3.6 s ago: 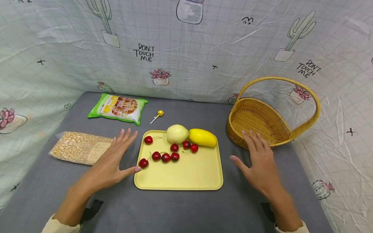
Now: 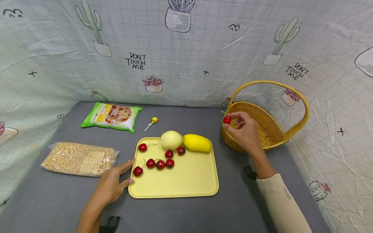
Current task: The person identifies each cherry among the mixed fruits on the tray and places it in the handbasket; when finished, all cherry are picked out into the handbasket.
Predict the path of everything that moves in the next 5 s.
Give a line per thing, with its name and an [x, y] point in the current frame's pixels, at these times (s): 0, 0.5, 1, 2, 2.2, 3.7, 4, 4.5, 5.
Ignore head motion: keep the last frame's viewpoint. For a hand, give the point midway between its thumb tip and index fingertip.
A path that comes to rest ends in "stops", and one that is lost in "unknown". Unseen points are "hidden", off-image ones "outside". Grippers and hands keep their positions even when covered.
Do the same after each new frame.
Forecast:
red cherry with stem: [227, 120] [236, 114] [237, 111] [234, 121] stops
right hand: [226, 121] [235, 114] [237, 112] [234, 121] [233, 122] [240, 106] [232, 111] [207, 130] [188, 148]

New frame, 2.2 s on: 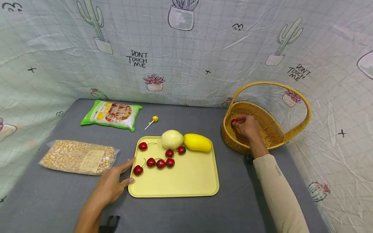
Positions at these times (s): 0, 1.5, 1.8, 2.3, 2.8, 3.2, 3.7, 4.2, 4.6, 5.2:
red cherry with stem: [181, 150] [181, 150] [181, 150] [181, 150] [181, 150] [181, 150] [181, 152] [185, 158] [187, 161] [193, 151]
right hand: [234, 122] [242, 106] [233, 111] [209, 130] [189, 147] [180, 154] [179, 156] [181, 162] [183, 165] [189, 154]

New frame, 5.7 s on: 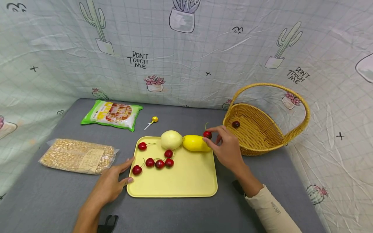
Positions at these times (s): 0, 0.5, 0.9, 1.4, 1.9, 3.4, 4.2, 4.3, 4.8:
red cherry with stem: [207, 135] [227, 123] [232, 121] [232, 122] [230, 128] [229, 131] stops
right hand: [204, 137] [224, 124] [231, 121] [231, 123] [229, 129] [229, 118] [188, 147] [184, 153] [170, 169]

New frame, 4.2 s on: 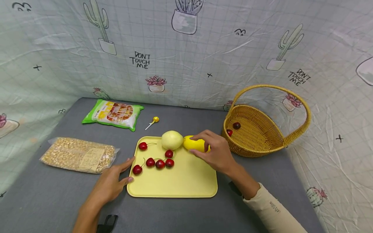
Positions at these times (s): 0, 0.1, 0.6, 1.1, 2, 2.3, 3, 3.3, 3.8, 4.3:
red cherry with stem: [170, 163] [170, 163] [170, 163] [171, 165] [178, 169] [180, 167] [193, 151] [203, 142] [225, 125] [237, 117]
right hand: [189, 147] [184, 153] [171, 169] [169, 170] [176, 174] [179, 171] [190, 154] [200, 144] [222, 127] [235, 117]

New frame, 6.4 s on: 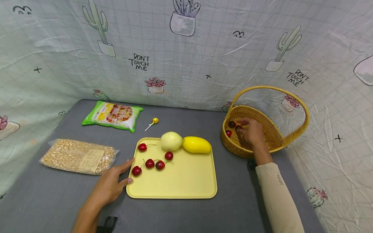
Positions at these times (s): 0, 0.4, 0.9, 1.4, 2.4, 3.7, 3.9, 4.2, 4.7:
red cherry with stem: [160, 165] [160, 165] [160, 165] [160, 165] [160, 165] [161, 169] [163, 173] [166, 173] [168, 169]
right hand: [237, 126] [238, 120] [240, 114] [226, 121] [184, 142] [158, 175] [160, 177] [163, 177] [166, 173]

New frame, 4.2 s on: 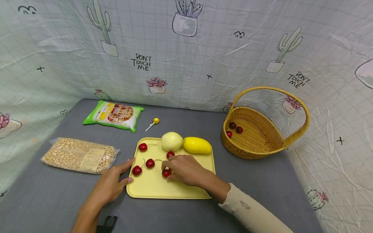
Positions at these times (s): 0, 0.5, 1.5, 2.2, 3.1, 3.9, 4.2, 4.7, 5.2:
red cherry with stem: [167, 173] [168, 169] [191, 140] [219, 124] [245, 119] [246, 121] [246, 125] [245, 127] [244, 127]
right hand: [164, 177] [166, 173] [189, 143] [217, 126] [243, 119] [245, 122] stops

